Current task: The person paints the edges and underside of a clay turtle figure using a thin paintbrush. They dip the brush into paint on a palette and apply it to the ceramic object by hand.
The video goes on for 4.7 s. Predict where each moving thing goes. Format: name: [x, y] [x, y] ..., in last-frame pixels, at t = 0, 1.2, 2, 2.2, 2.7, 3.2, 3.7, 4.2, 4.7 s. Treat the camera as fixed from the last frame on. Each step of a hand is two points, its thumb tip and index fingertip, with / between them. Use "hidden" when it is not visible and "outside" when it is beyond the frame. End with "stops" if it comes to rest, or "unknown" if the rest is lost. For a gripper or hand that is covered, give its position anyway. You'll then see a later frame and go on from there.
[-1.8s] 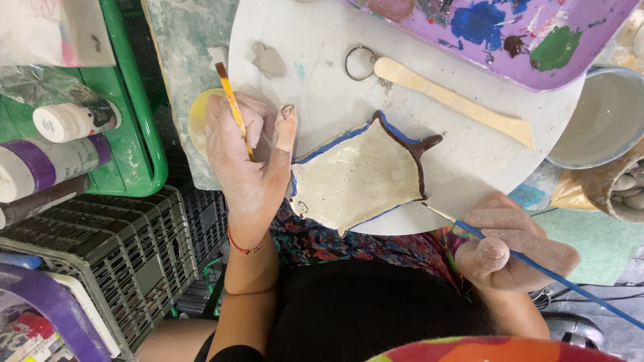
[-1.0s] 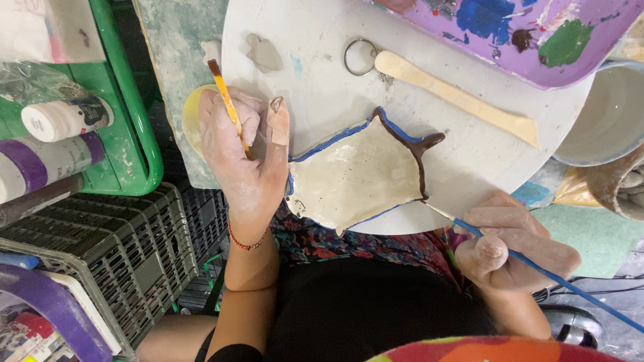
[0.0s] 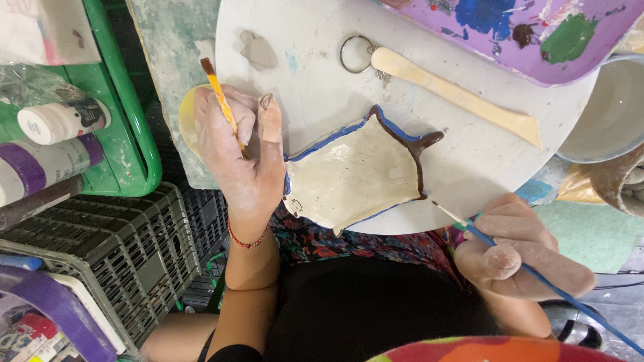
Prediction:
thin blue paintbrush: [533, 271] [533, 268] [526, 277] [523, 279] [526, 275] [524, 278] [516, 276] stops
left hand: [271, 102]/[243, 96] [265, 96]/[248, 116] [267, 96]/[247, 103] [267, 95]/[244, 101] [267, 95]/[249, 113] [266, 95]/[249, 108] stops
right hand: [505, 249]/[531, 238] [491, 241]/[524, 226] [477, 254]/[509, 234] [473, 247]/[500, 227] [487, 251]/[518, 237] [476, 240]/[518, 231] [476, 243]/[523, 238] [475, 250]/[513, 240] [485, 251]/[519, 240]

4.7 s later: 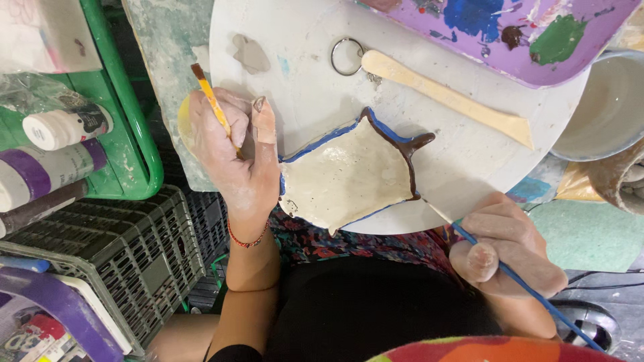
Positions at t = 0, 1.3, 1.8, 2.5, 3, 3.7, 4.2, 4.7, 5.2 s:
thin blue paintbrush: [513, 276] [622, 234] outside [590, 291] [580, 287] [610, 283] [626, 266] outside [642, 183]
yellow paintbrush: [216, 109] [374, 205] [398, 216] [440, 214] [445, 212] [444, 210] [449, 213] [447, 215] [437, 206]
clay turtle figure with painted edges: [347, 174] [424, 169] [438, 155] [457, 146] [456, 141] [450, 138] stops
round white turntable: [394, 79] [392, 62] [374, 78] [391, 64] stops
left hand: [263, 101]/[242, 111] [379, 219]/[363, 208] [398, 234]/[401, 219] [433, 227]/[432, 238] [442, 229]/[440, 226] [440, 235]/[439, 216] [443, 238]/[445, 219] [443, 231]/[446, 231] [433, 220]/[433, 224]
right hand: [481, 251]/[516, 240] outside outside [579, 291]/[612, 261] [577, 282]/[630, 275] [617, 278]/outside outside outside [603, 151]/[614, 165]

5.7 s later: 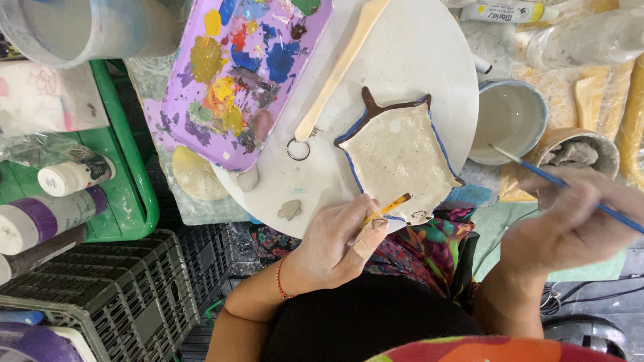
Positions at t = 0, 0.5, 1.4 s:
thin blue paintbrush: [572, 190] [534, 218] [492, 259]
yellow paintbrush: [378, 215] [298, 191] [278, 173]
clay turtle figure with painted edges: [399, 159] [369, 196] [357, 192]
left hand: [384, 227]/[375, 225] [330, 189]/[304, 207] [315, 170]/[293, 172]
right hand: [581, 190]/[583, 183] [509, 210]/[526, 193] [458, 232]/[473, 215]

